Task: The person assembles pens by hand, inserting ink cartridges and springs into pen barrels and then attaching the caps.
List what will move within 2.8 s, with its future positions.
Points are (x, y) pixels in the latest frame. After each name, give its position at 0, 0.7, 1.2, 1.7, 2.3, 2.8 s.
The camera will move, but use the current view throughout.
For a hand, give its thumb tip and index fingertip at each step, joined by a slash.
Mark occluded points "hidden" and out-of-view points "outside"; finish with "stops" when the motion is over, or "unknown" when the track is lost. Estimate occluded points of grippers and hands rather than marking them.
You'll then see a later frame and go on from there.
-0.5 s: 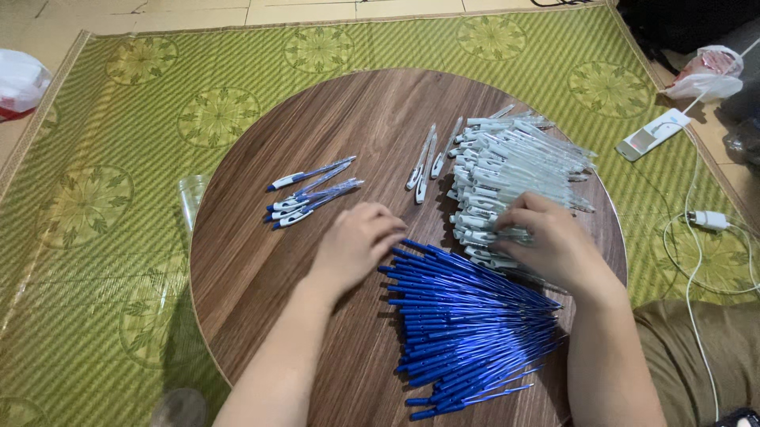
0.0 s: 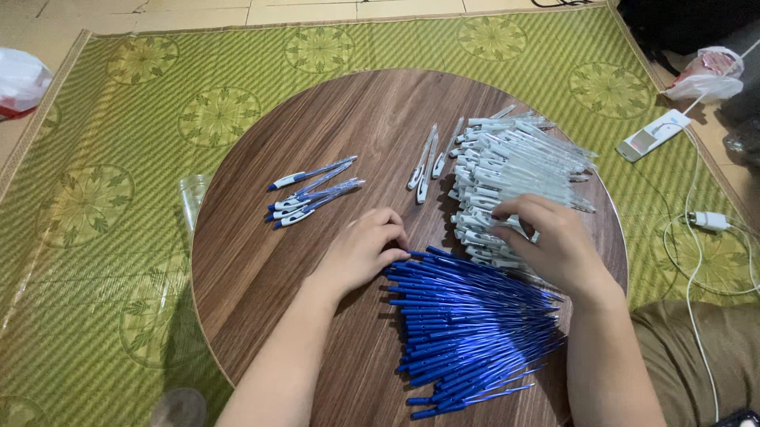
blue ink cartridge: (451, 262) (407, 206) (409, 210) (425, 232) (424, 235) (433, 245)
clear pen barrel with white clip: (522, 228) (501, 209) (498, 215) (466, 237) (462, 240) (457, 249)
left hand: (406, 256)/(401, 251) (358, 210)/(359, 207) (361, 212)/(359, 207) (393, 233)/(396, 226) (412, 230)/(412, 232) (424, 239)/(427, 232)
right hand: (496, 230)/(489, 211) (511, 214)/(504, 202) (499, 219)/(494, 210) (457, 239)/(453, 230) (457, 240)/(449, 229) (455, 248)/(444, 239)

